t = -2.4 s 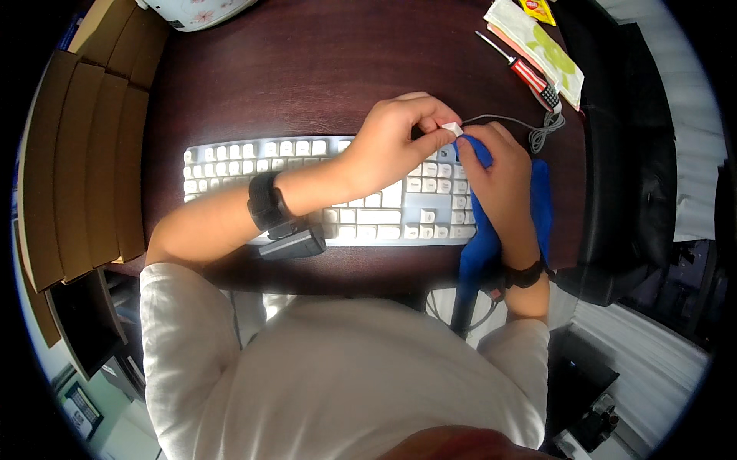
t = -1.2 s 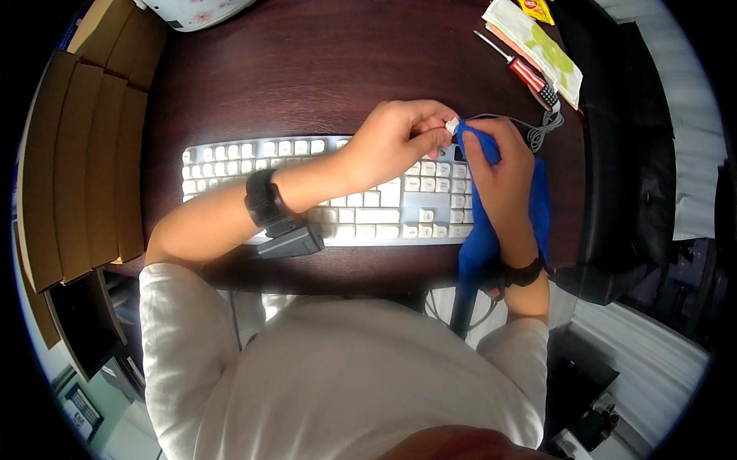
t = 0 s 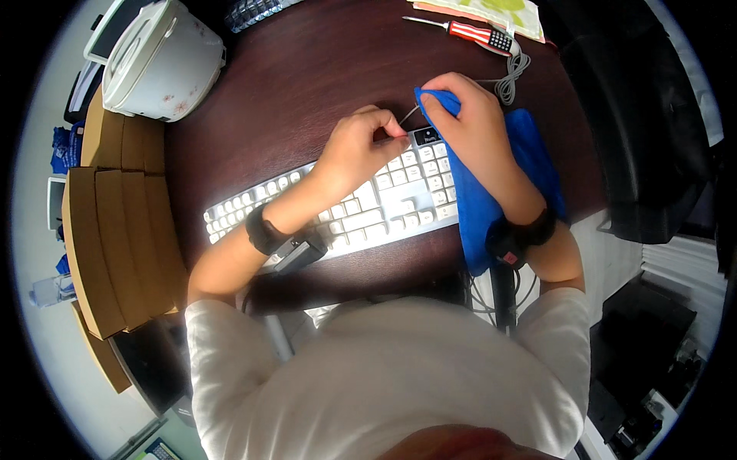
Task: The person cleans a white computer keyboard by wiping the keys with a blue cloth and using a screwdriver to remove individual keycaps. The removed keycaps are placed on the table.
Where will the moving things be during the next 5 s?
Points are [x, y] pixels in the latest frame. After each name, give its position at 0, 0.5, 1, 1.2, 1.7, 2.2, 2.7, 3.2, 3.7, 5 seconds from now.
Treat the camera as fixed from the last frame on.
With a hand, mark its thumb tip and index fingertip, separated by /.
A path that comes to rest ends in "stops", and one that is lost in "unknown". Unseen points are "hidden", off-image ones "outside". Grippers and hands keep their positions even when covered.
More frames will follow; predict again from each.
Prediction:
blue cloth: [481, 195] [483, 196] [479, 193] [476, 193] [476, 193] [460, 195] [454, 197] [458, 223] stops
screwdriver with red and white striped handle: [463, 30] [463, 30] [463, 30] [463, 30] [463, 30] [463, 30] [463, 30] [469, 25] [443, 19] [219, 206]
left hand: [404, 142]/[396, 138] [404, 141]/[394, 142] [408, 142]/[398, 142] [406, 139]/[395, 141] [387, 139]/[384, 140] [222, 209]/[224, 196] [218, 237]/[213, 221] [215, 228]/[218, 224] [215, 205]/[222, 218] [223, 211]/[226, 214]
right hand: [426, 99]/[430, 90] [422, 99]/[429, 91] [424, 100]/[429, 91] [423, 100]/[429, 91] [425, 102]/[430, 93] [437, 107]/[438, 95] [454, 106]/[451, 85] [494, 44]/[498, 22] [456, 32]/[457, 15] [208, 209]/[203, 195]

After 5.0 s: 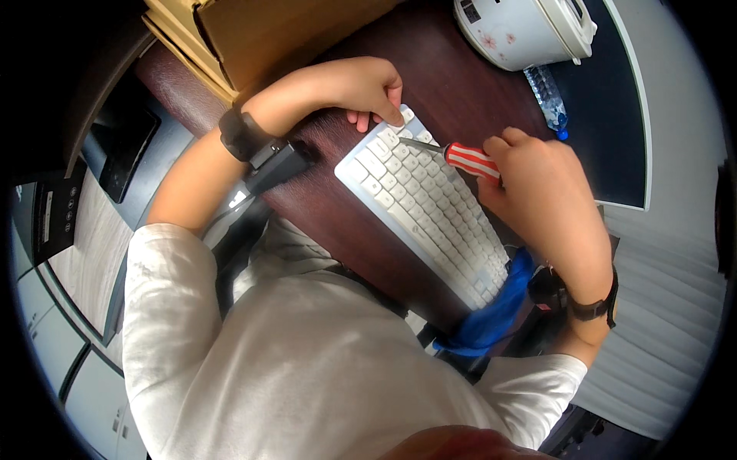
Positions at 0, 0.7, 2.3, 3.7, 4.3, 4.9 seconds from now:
screwdriver with red and white striped handle: [459, 155] [456, 165] [445, 188] [459, 177] [463, 184] [465, 193]
white keycap: [396, 124] [396, 126] [398, 124] [399, 82] [401, 79] [393, 72]
left hand: [403, 123]/[386, 117] [401, 124]/[388, 118] [407, 124]/[385, 119] [394, 90]/[380, 80] [398, 79]/[395, 71] [391, 75]/[390, 66]
right hand: [490, 173]/[498, 163] [482, 189]/[495, 178] [449, 213]/[457, 189] [482, 209]/[492, 194] [483, 208]/[495, 198] [485, 220]/[493, 203]

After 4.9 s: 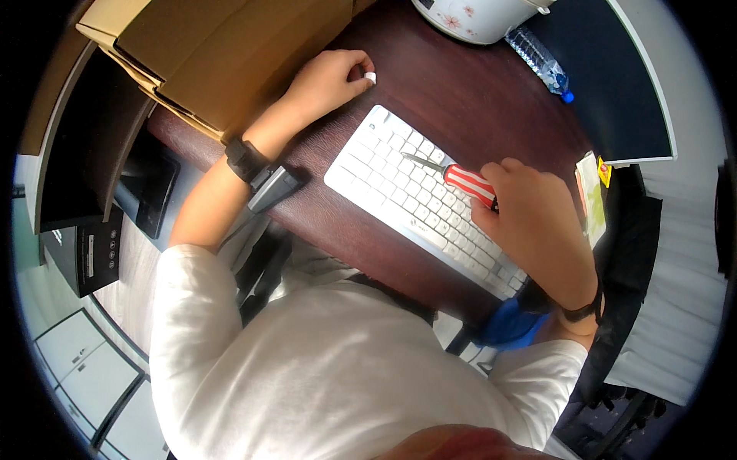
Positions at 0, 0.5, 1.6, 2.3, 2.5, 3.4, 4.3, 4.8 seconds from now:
screwdriver with red and white striped handle: [457, 177] [447, 171] [432, 164] [439, 190] [436, 191] [457, 185] [450, 188] [445, 180]
white keycap: [383, 133] [383, 133] [386, 134] [388, 133] [386, 133] [392, 90] stops
left hand: [369, 82]/[366, 73] [379, 87]/[383, 77] [383, 143]/[390, 130] [387, 140]/[386, 133] [382, 139]/[384, 131] [387, 94]/[390, 81] [390, 138]/[392, 123] [390, 146]/[387, 132]
right hand: [481, 200]/[489, 181] [469, 193]/[481, 185] [461, 198]/[468, 184] [450, 217]/[461, 193] [443, 218]/[454, 194] [465, 214]/[474, 193] [467, 216]/[475, 199] [467, 220]/[478, 203]

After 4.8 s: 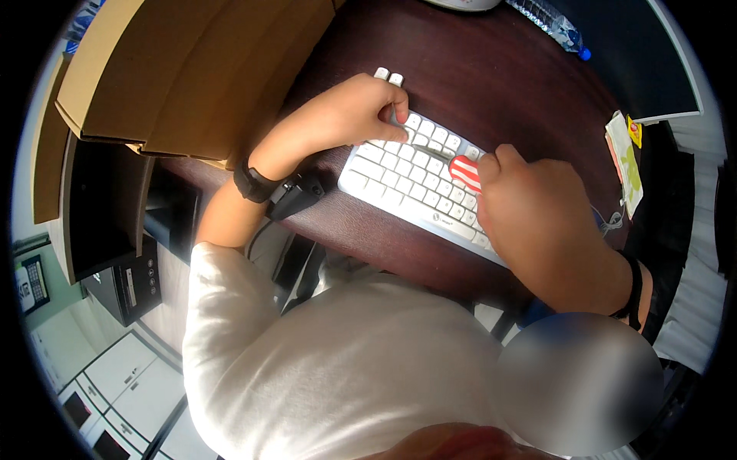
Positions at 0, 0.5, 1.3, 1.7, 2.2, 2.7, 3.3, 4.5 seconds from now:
screwdriver with red and white striped handle: [462, 169] [458, 168] [466, 186] [490, 182] [487, 188] [483, 188] [472, 182] [472, 190]
white keycap: [408, 135] [408, 134] [408, 131] [408, 86] [404, 83] [407, 85] stops
left hand: [402, 138]/[396, 123] [402, 139]/[408, 125] [405, 134]/[405, 123] [405, 89]/[405, 79] [400, 89]/[403, 80] [415, 129]/[419, 111] [413, 147]/[416, 130] [416, 146]/[419, 130]
right hand: [491, 210]/[500, 190] [496, 211]/[498, 188] [475, 214]/[485, 188] [499, 210]/[506, 184] [498, 216]/[506, 192] [499, 218]/[507, 191] [506, 222]/[505, 207] [483, 220]/[493, 191]

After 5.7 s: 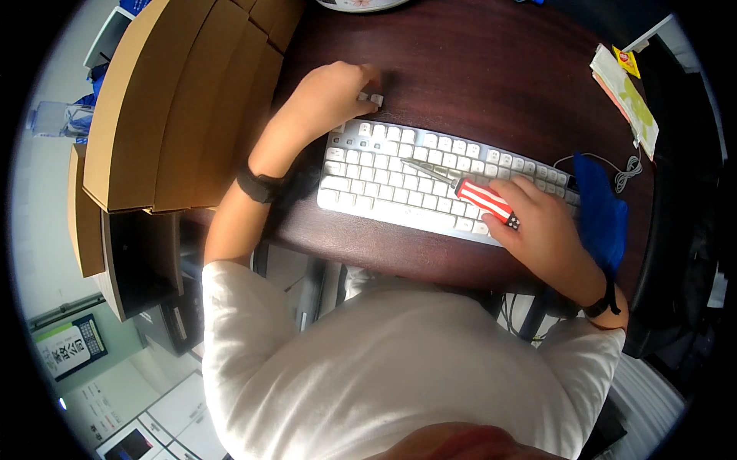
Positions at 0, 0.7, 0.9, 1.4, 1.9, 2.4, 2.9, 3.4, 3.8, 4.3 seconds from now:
screwdriver with red and white striped handle: [468, 190] [445, 173] [437, 171] [460, 179] [458, 184] [477, 179] [478, 179] [478, 181] [469, 182] [451, 171]
white keycap: [391, 148] [392, 148] [392, 147] [393, 146] [392, 145] [397, 109] [391, 104] stops
left hand: [371, 103]/[372, 87] [392, 155]/[390, 138] [392, 155]/[387, 137] [394, 154]/[390, 136] [392, 151]/[389, 136] [392, 111]/[393, 99] [389, 106]/[388, 97] [382, 118]/[385, 96] [403, 157]/[401, 137] [408, 158]/[408, 140]
right hand: [488, 218]/[494, 187] [487, 203]/[486, 187] [480, 207]/[479, 197] [491, 206]/[486, 175] [478, 210]/[482, 180] [494, 205]/[499, 176] [494, 205]/[500, 178] [496, 208]/[502, 186] [492, 208]/[500, 187] [496, 210]/[489, 186]

